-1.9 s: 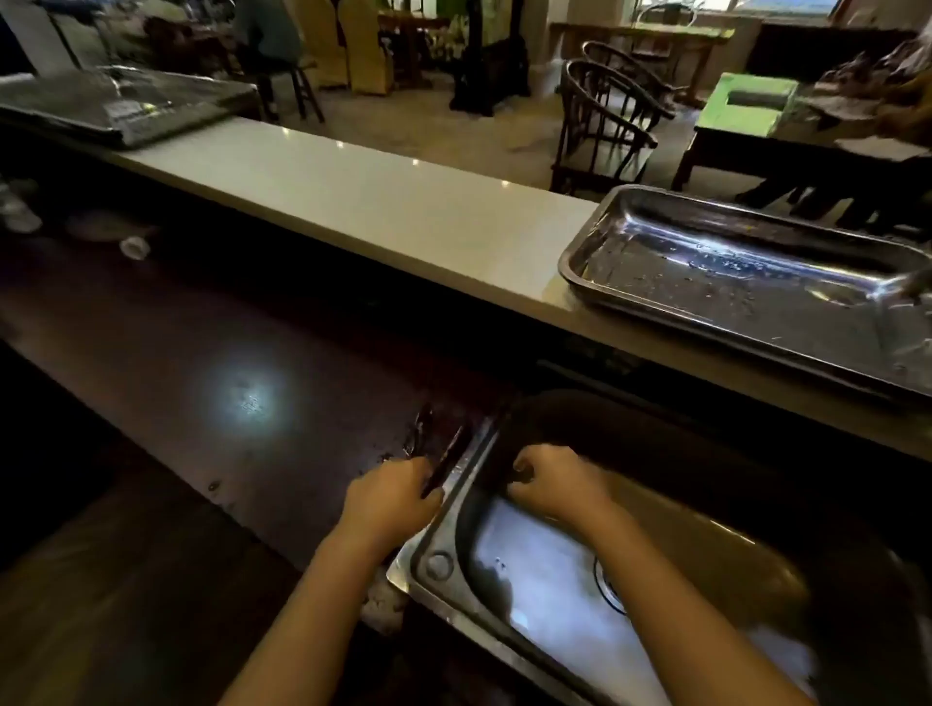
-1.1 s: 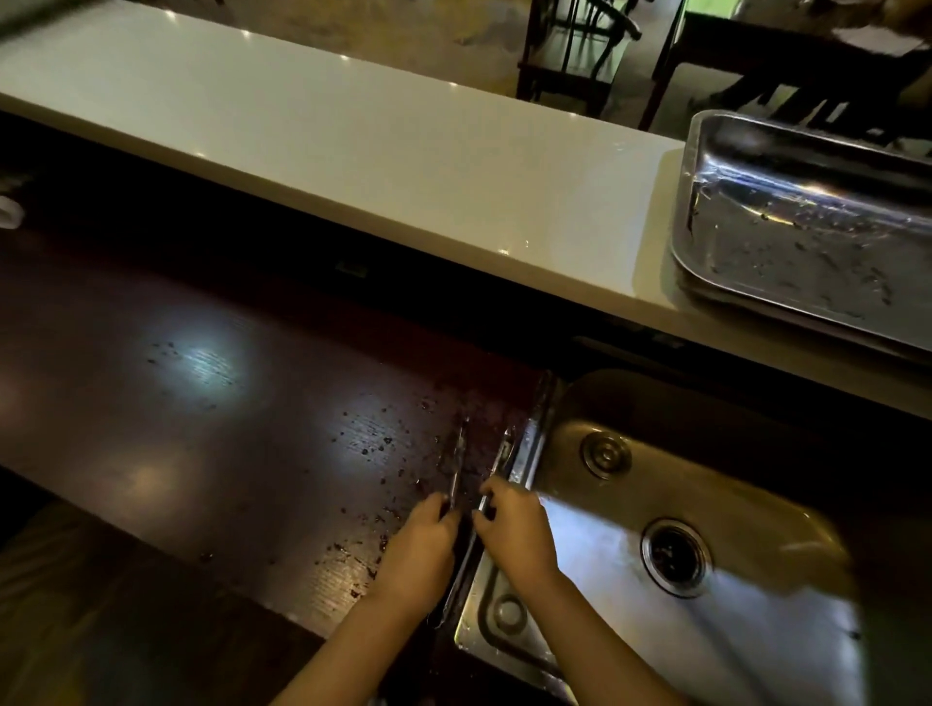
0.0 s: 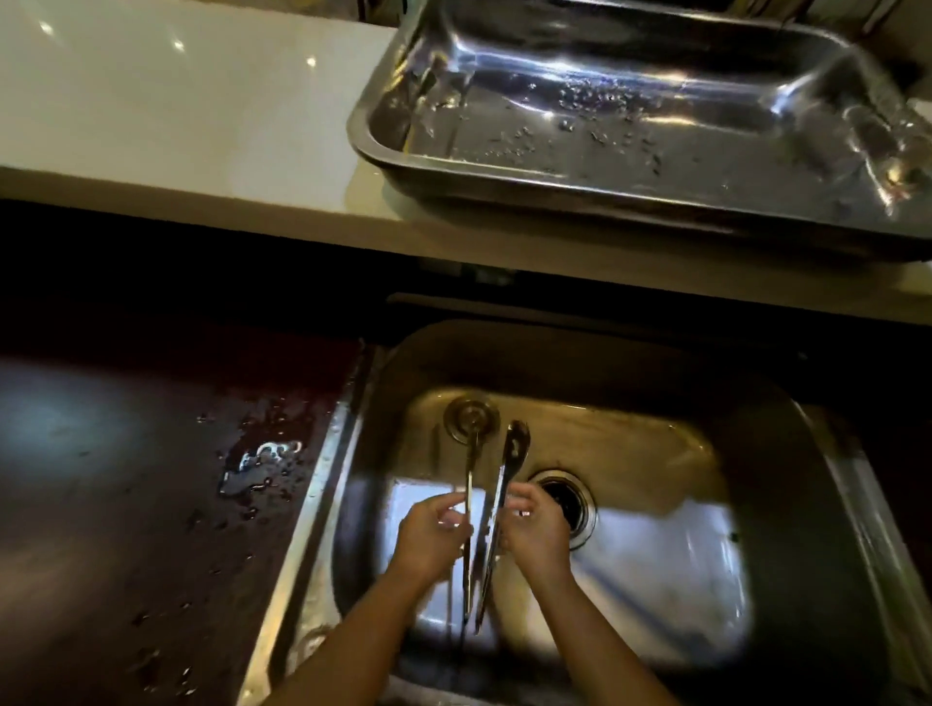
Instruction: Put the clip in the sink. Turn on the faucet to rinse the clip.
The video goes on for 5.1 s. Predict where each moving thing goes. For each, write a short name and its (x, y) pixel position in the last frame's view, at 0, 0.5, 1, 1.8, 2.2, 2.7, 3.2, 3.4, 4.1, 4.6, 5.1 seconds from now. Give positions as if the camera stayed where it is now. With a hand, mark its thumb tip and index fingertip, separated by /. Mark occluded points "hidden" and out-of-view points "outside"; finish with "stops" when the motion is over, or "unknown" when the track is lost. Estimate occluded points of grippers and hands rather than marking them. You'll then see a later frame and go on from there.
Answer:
metal tongs (clip): (485, 517) (486, 541) (487, 542) (487, 542) (487, 542) (487, 542) (487, 542) (487, 542) (500, 530) (663, 578) (751, 677)
left hand: (463, 528)/(466, 497) (469, 543)/(474, 528) (536, 544)/(515, 518) outside/(647, 689) outside/(661, 656) outside/(662, 649) (472, 554)/(463, 561) (476, 551)/(461, 517) (481, 547)/(485, 518) (684, 622)/(655, 577) outside/(754, 688)
right hand: (498, 511)/(495, 494) (510, 535)/(503, 516) (550, 550)/(545, 531) outside outside outside (572, 569)/(575, 562) (515, 545)/(530, 541) (508, 548)/(505, 543) (660, 592)/(653, 576) (769, 667)/(767, 601)

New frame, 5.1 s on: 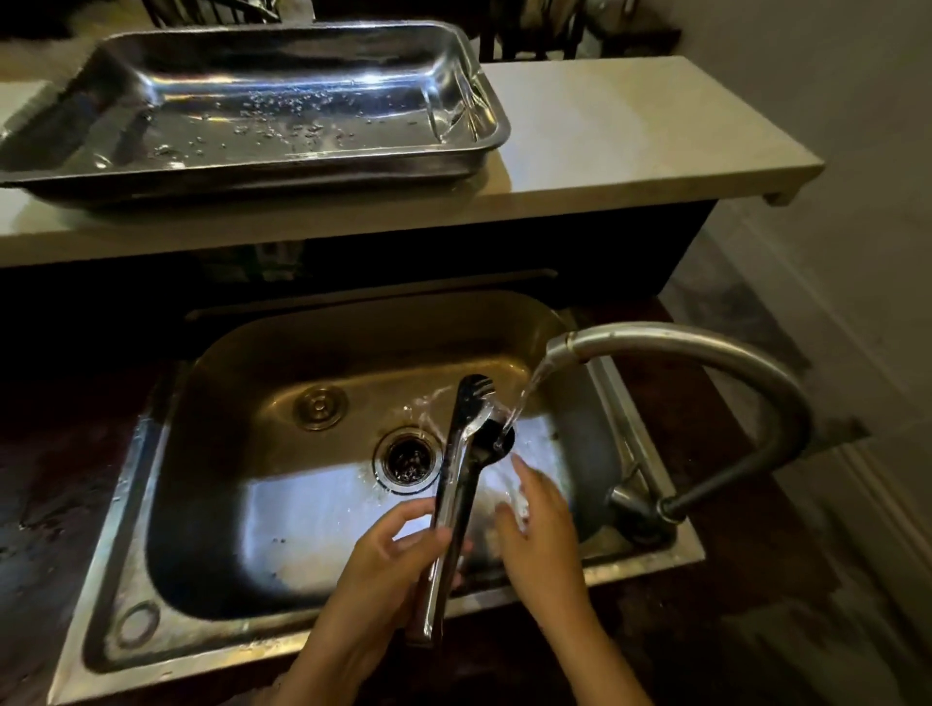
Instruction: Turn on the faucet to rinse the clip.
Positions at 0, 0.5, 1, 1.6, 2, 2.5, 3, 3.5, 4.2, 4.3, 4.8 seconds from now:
metal tongs (clip): (456, 502) (462, 477) (465, 443) (492, 419) (503, 440) (496, 441) (484, 458) (487, 455) (510, 426) (503, 429) (486, 433)
left hand: (452, 527)/(456, 508) (446, 505)/(456, 487) (462, 463)/(471, 457) (485, 433)/(496, 432) (498, 442)/(514, 434) (471, 506)/(477, 509) (449, 515)/(456, 524) (452, 506)/(461, 515) (479, 481)/(481, 494) (474, 477)/(498, 478) (462, 486)/(479, 499)
right hand: (498, 500)/(501, 455) (522, 454)/(484, 411) (502, 536)/(457, 520) (518, 511)/(469, 495) (516, 408)/(505, 415) (507, 422)/(494, 418) (563, 428)/(526, 386) (556, 419)/(528, 403) (538, 420)/(544, 384) (526, 413)/(507, 403) (479, 421)/(507, 412)

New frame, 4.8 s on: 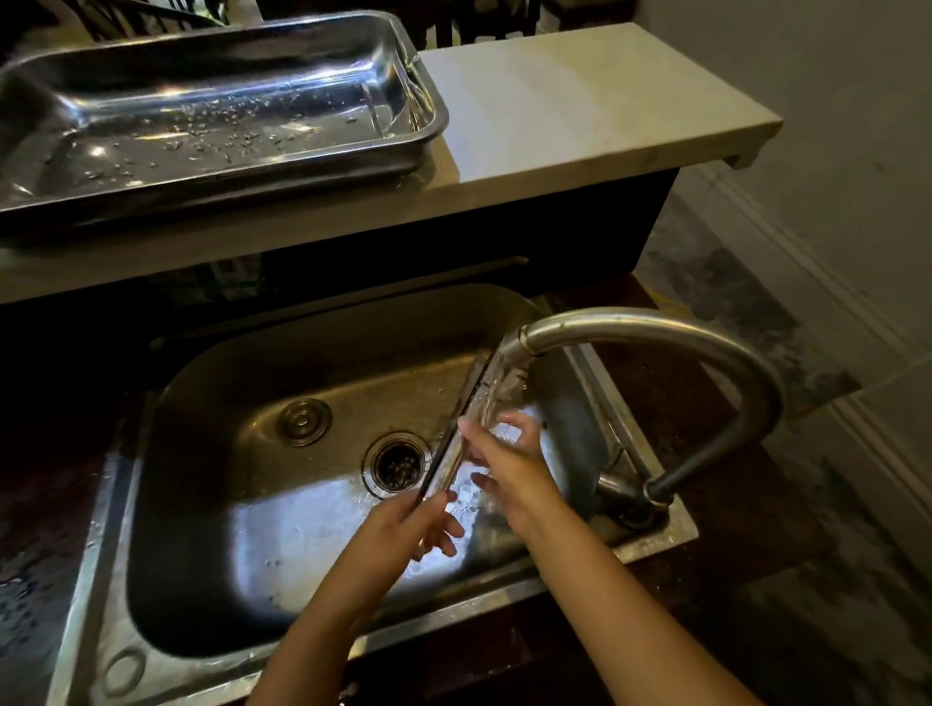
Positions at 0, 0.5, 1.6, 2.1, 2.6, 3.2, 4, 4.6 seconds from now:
metal tongs (clip): (465, 434) (457, 470) (455, 467) (453, 443) (450, 466) (433, 502) (464, 442) (479, 390)
left hand: (444, 492)/(462, 504) (440, 531)/(471, 549) (426, 496)/(437, 507) (404, 514)/(414, 509) (356, 541)/(380, 498) (476, 428)/(461, 448) (420, 477)/(432, 489) (458, 461)/(473, 465)
right hand: (456, 422)/(486, 410) (491, 369)/(502, 379) (512, 375)/(509, 389) (512, 362)/(547, 360) (504, 410)/(510, 415) (489, 402)/(482, 396) (534, 364)/(535, 356) (455, 439)/(446, 449)

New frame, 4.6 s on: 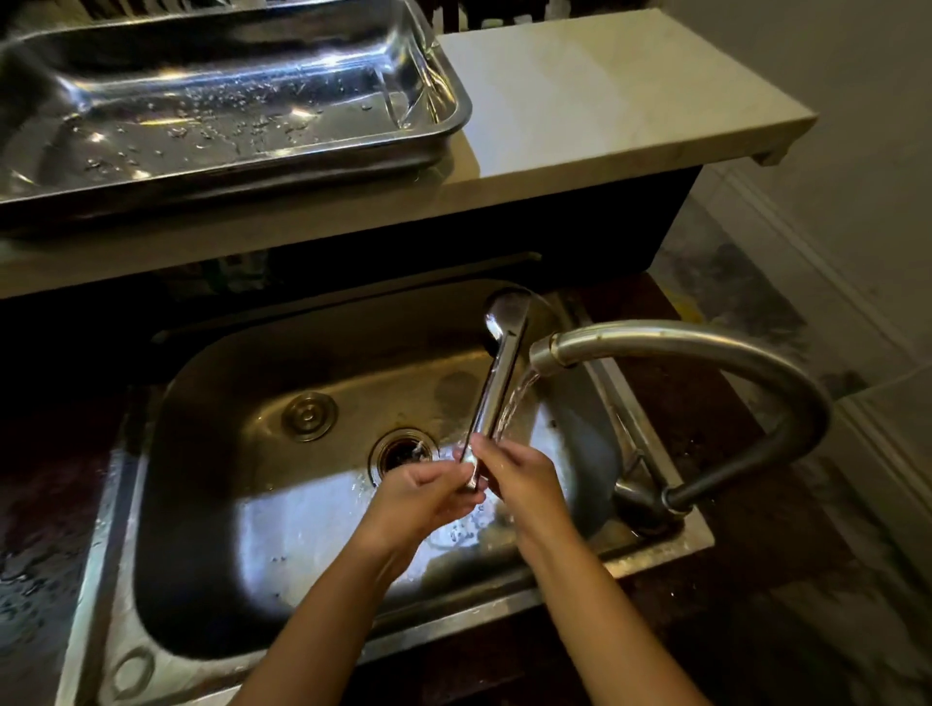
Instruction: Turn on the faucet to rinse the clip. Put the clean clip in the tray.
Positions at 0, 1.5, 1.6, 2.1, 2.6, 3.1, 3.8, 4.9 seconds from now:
metal tongs (clip): (494, 393) (475, 488) (469, 485) (423, 471) (382, 504) (326, 433) (147, 280) (228, 100)
left hand: (471, 465)/(487, 470) (449, 564)/(458, 579) (444, 563)/(452, 578) (411, 588)/(405, 599) (363, 493)/(386, 494) (306, 467)/(308, 425) (102, 320)/(117, 268) (206, 101)/(211, 99)
right hand: (468, 443)/(458, 453) (553, 511)/(553, 479) (554, 507)/(561, 468) (426, 487)/(426, 473) (392, 517)/(372, 513) (337, 458)/(335, 422) (178, 325)/(188, 256) (240, 101)/(245, 93)

